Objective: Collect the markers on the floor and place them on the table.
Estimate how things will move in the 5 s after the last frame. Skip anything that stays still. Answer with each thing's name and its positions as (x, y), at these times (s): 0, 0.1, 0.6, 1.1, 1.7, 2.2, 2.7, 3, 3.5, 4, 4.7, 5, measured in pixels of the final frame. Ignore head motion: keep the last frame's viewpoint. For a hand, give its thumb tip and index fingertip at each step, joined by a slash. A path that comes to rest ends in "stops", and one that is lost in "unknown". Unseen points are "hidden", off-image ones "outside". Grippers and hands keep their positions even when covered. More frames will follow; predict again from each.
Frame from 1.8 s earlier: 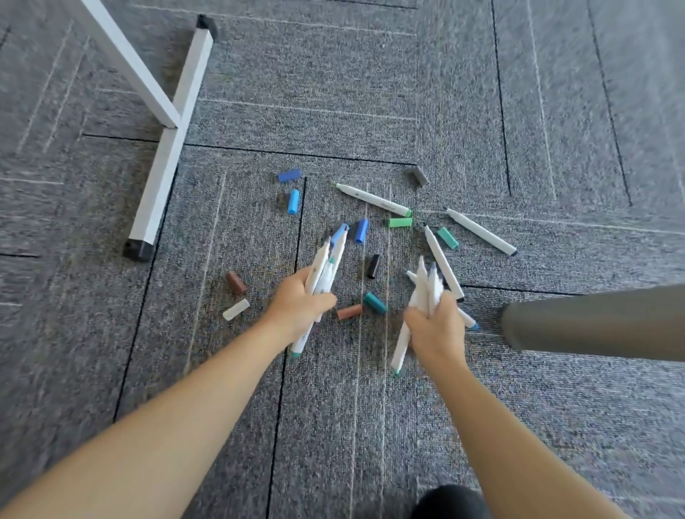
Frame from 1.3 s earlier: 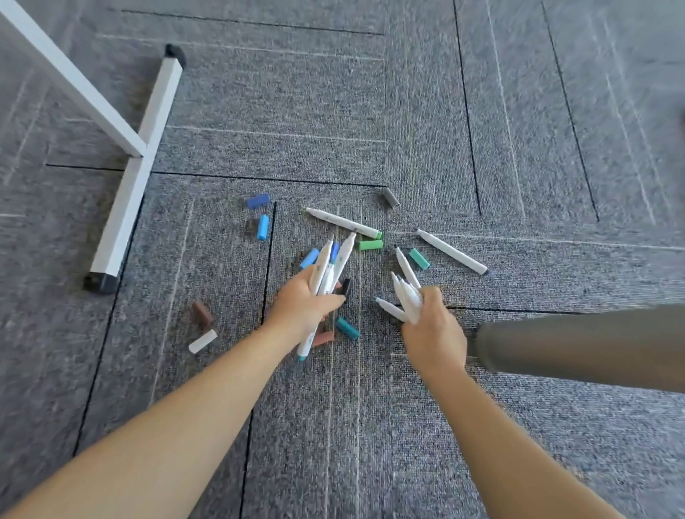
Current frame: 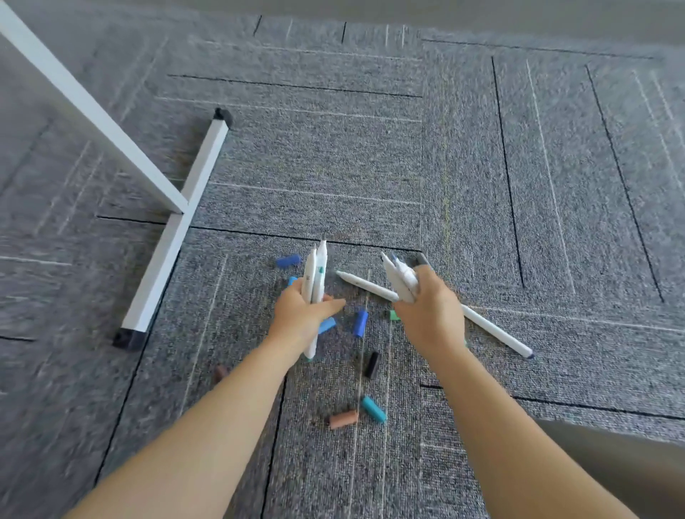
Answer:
bunch of white markers: (315, 287) (300, 288) (303, 286) (454, 302) (477, 284) (493, 298) (465, 305) (465, 309) (365, 248) hidden hidden hidden
bunch of white markers: (401, 278) (382, 271) (397, 265) (567, 331) (591, 339) (594, 335) (568, 345) (565, 360) (443, 271) hidden hidden hidden
white marker with navy end: (497, 332) (497, 332) (497, 332) (497, 332) (506, 313) (516, 320) hidden hidden hidden hidden hidden hidden
left hand: (344, 296)/(328, 300) (329, 300)/(314, 302) (335, 297)/(318, 297) (474, 319)/(467, 308) (478, 302)/(468, 286) (503, 319)/(496, 303) (470, 321)/(454, 309) (456, 326)/(444, 305) (392, 268)/(381, 250) unknown
right hand: (401, 293)/(403, 284) (394, 282)/(392, 269) (399, 280)/(407, 268) (528, 334)/(548, 328) (539, 340)/(560, 334) (541, 333)/(566, 326) (519, 340)/(542, 335) (512, 351)/(539, 348) (408, 271)/(424, 251) unknown

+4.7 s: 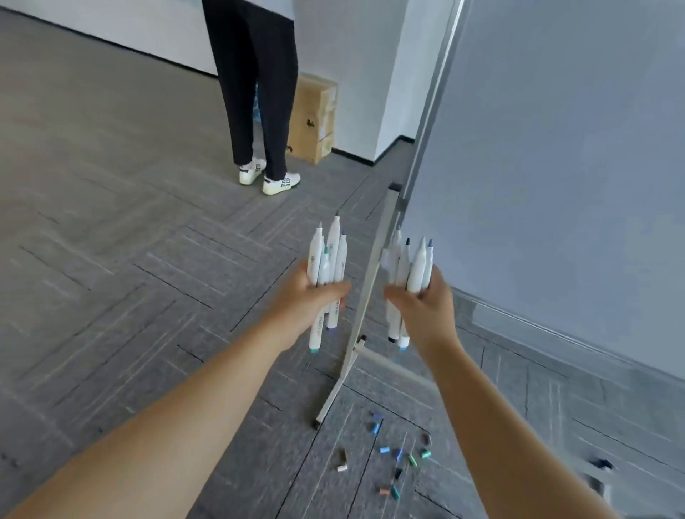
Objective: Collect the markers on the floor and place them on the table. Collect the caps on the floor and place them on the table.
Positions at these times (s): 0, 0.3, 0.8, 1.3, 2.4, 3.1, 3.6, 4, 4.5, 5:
bunch of white markers: (325, 278) (503, 224) hidden hidden hidden hidden hidden hidden hidden hidden
bunch of white markers: (408, 285) (633, 278) hidden hidden hidden hidden hidden hidden hidden hidden
left hand: (349, 284)/(344, 277) (522, 240)/(524, 219) unknown
right hand: (386, 287)/(396, 278) (594, 273)/(638, 263) unknown

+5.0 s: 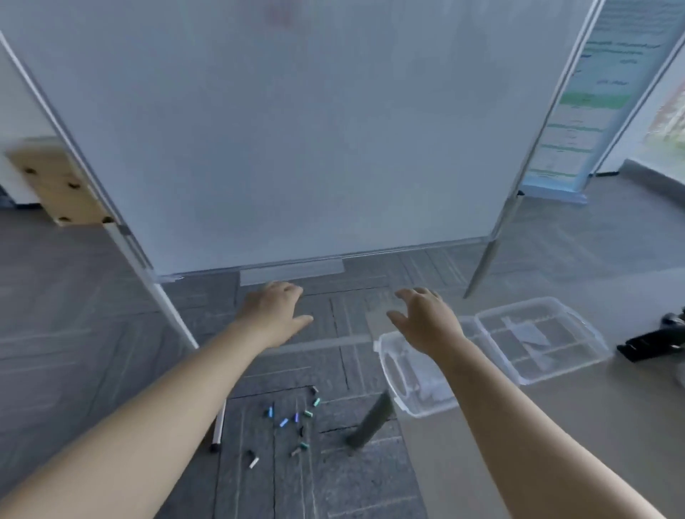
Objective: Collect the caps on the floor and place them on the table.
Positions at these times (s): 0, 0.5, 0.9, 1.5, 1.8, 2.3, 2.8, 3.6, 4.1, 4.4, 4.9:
teal cap: (304, 445) (304, 445) (304, 445) (304, 445) (304, 445) (304, 445) (304, 445) (310, 432) hidden hidden hidden
black cap: (302, 431) (302, 431) (302, 431) (302, 431) (302, 431) (302, 431) (302, 431) (302, 431) (301, 432) (300, 421) (295, 416)
left hand: (316, 312)/(302, 283) (216, 349)/(207, 342) (233, 416)/(224, 408) (264, 463)/(258, 435) (259, 469)/(258, 447) (259, 444)/(251, 449) (274, 431)/(276, 433) (302, 449)/(294, 443) (286, 425)/(287, 423) (282, 417)/(276, 418) (279, 409)/(267, 412)
right hand: (391, 307)/(397, 291) (265, 342)/(271, 328) (265, 403)/(268, 396) (275, 431)/(275, 418) (280, 431)/(282, 421) (280, 424)/(277, 415) (296, 419)/(292, 416) (308, 433)/(308, 429) (302, 434)/(299, 425) (298, 422)/(301, 417) (292, 419)/(294, 411)

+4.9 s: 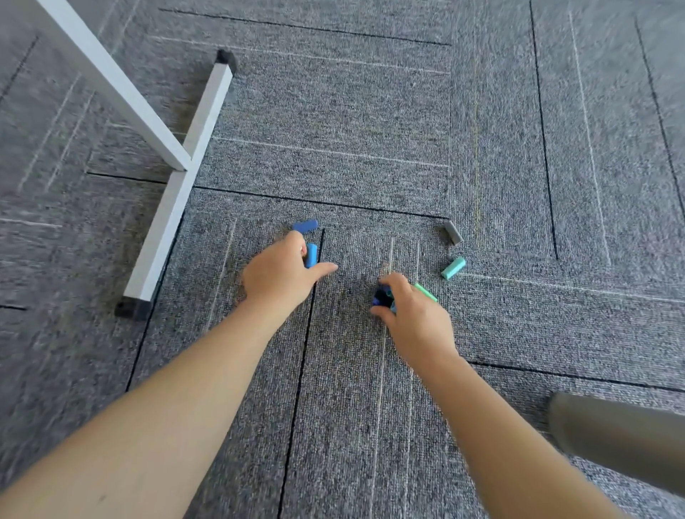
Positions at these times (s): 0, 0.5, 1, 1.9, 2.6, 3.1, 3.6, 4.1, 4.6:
bright sky blue cap: (311, 255) (295, 239) (301, 226) (383, 239) (343, 224) (294, 206) hidden hidden hidden
navy blue cap: (305, 226) (305, 226) (311, 224) (389, 241) (438, 244) (307, 196) hidden hidden hidden
grey cap: (452, 232) (452, 232) (452, 232) (452, 232) (447, 246) (317, 188) hidden hidden hidden
black cap: (384, 294) (363, 279) (411, 298) (469, 292) (491, 309) (413, 213) hidden hidden hidden
royal blue cap: (378, 301) (395, 294) (414, 287) (474, 276) (492, 293) (417, 182) hidden hidden hidden
green cap: (426, 292) hidden hidden (468, 282) (479, 294) (400, 196) hidden hidden hidden
mint green cap: (454, 268) (454, 268) (454, 268) (454, 268) (474, 289) hidden hidden hidden hidden
left hand: (336, 256)/(299, 253) (301, 233)/(294, 223) (322, 225)/(303, 207) (395, 240)/(388, 233) (450, 245)/(438, 234) (340, 199)/(323, 202) unknown
right hand: (371, 296)/(380, 274) (349, 278)/(369, 275) (401, 292)/(408, 278) (460, 286)/(467, 266) (476, 300)/(478, 277) (389, 210)/(393, 181) unknown

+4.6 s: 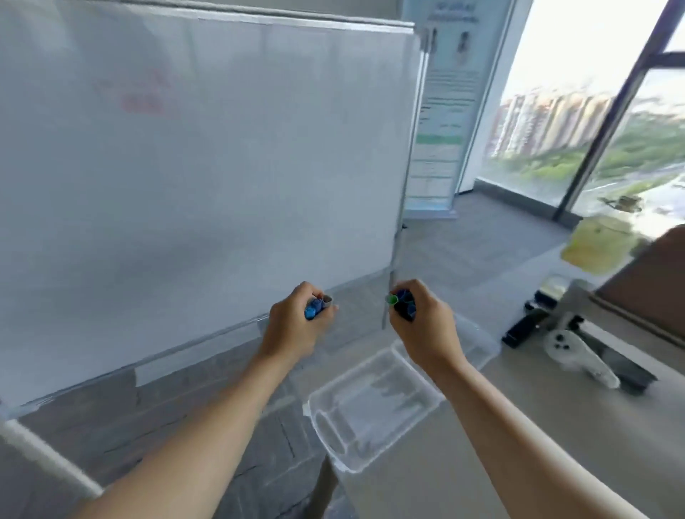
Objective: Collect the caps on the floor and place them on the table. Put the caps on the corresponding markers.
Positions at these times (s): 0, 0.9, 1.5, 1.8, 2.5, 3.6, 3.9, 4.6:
bright sky blue cap: (311, 310) outside outside outside stops
navy blue cap: (318, 304) outside outside outside stops
grey cap: (326, 300) outside outside outside outside outside outside outside
black cap: (402, 310) outside outside outside stops
royal blue cap: (405, 295) outside outside outside stops
green cap: (393, 300) outside outside outside stops
left hand: (334, 302)/(324, 301) outside outside outside outside outside outside outside
right hand: (396, 306)/(389, 292) outside outside outside outside outside outside outside

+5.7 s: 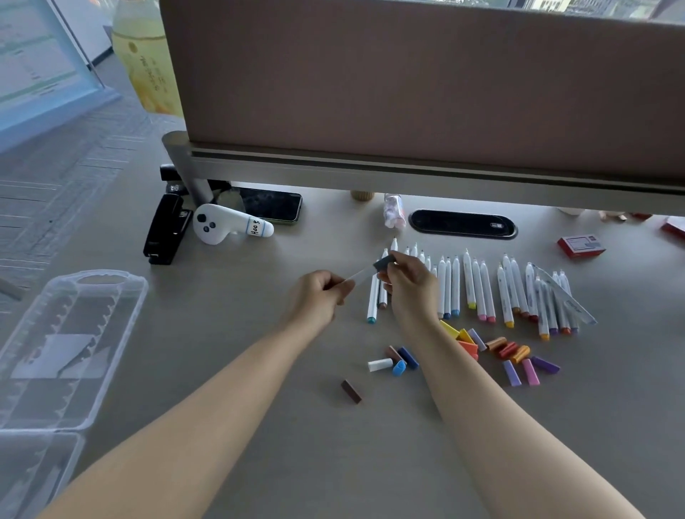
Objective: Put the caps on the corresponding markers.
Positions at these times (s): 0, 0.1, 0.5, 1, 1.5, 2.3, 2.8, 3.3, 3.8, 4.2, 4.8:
white marker with grey end: (358, 278) (356, 274) (336, 267) (329, 253) (326, 263) (331, 280) stops
white marker with teal end: (372, 296) (372, 296) (372, 296) (364, 269) (401, 273) (533, 354) (550, 368) (503, 351) (471, 338) (403, 277) (343, 279)
grey cap: (383, 263) (380, 260) (348, 245) (339, 236) (330, 244) (341, 251) (341, 251) (341, 251) (341, 251) hidden hidden
teal cap: hidden hidden hidden hidden hidden (475, 394) (491, 367) (449, 321) (426, 315) (373, 248) (342, 240)
left hand: (349, 280)/(346, 291) (348, 278)/(347, 291) (336, 279)/(328, 286) (327, 258)/(320, 259) (336, 273)/(317, 259) (474, 380)/(468, 362) (491, 369)/(489, 364) (430, 302)/(435, 306) (412, 297)/(412, 302) (382, 250)/(367, 239) (347, 243)/(343, 225)
right hand: (392, 267)/(385, 254) (391, 265)/(384, 250) (373, 278)/(382, 272) (366, 280)/(372, 290) (396, 276)/(401, 281) (522, 353)/(516, 344) (531, 366)/(531, 358) (494, 356)/(496, 348) (462, 333)/(464, 332) (399, 280)/(399, 281) (371, 274)/(383, 267)

